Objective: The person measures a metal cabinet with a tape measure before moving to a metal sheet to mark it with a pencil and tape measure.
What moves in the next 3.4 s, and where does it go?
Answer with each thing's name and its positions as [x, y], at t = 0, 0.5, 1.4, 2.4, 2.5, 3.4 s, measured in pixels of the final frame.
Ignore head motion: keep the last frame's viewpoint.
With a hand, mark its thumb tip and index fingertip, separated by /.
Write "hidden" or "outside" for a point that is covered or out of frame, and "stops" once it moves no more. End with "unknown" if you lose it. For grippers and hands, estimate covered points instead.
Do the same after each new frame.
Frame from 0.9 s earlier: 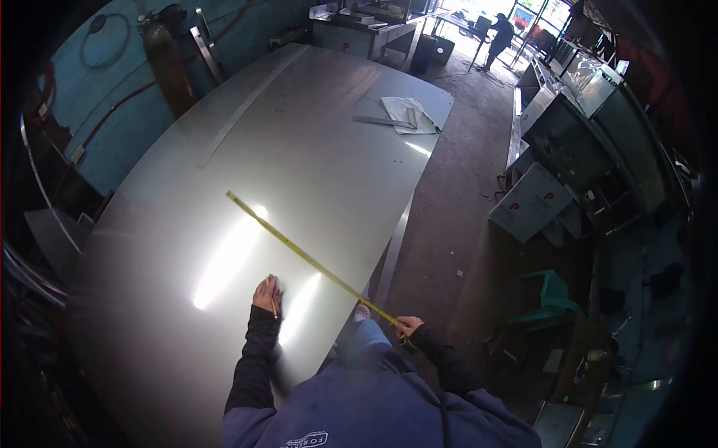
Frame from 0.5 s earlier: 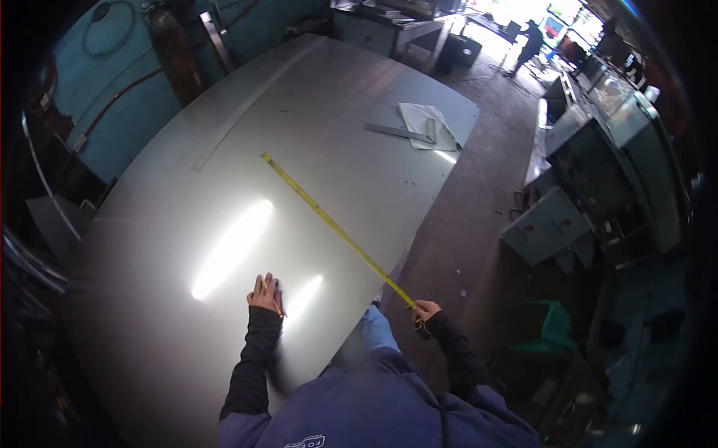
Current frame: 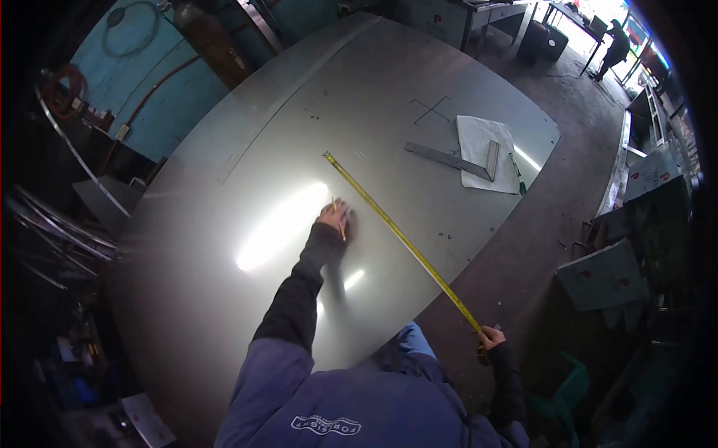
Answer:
yellow tape measure: [411, 246] [417, 238] [421, 228] [425, 232] [426, 233] [419, 238]
orange pencil: [339, 221] [345, 186] [342, 161] [337, 161] stops
left hand: [344, 219]/[346, 207] [351, 184]/[352, 170] [352, 163]/[350, 155] stops
right hand: [481, 332]/[478, 332] [492, 328]/[489, 327] [495, 318]/[493, 318] [499, 316]/[498, 313] [499, 317]/[498, 313] [483, 317]/[484, 308]

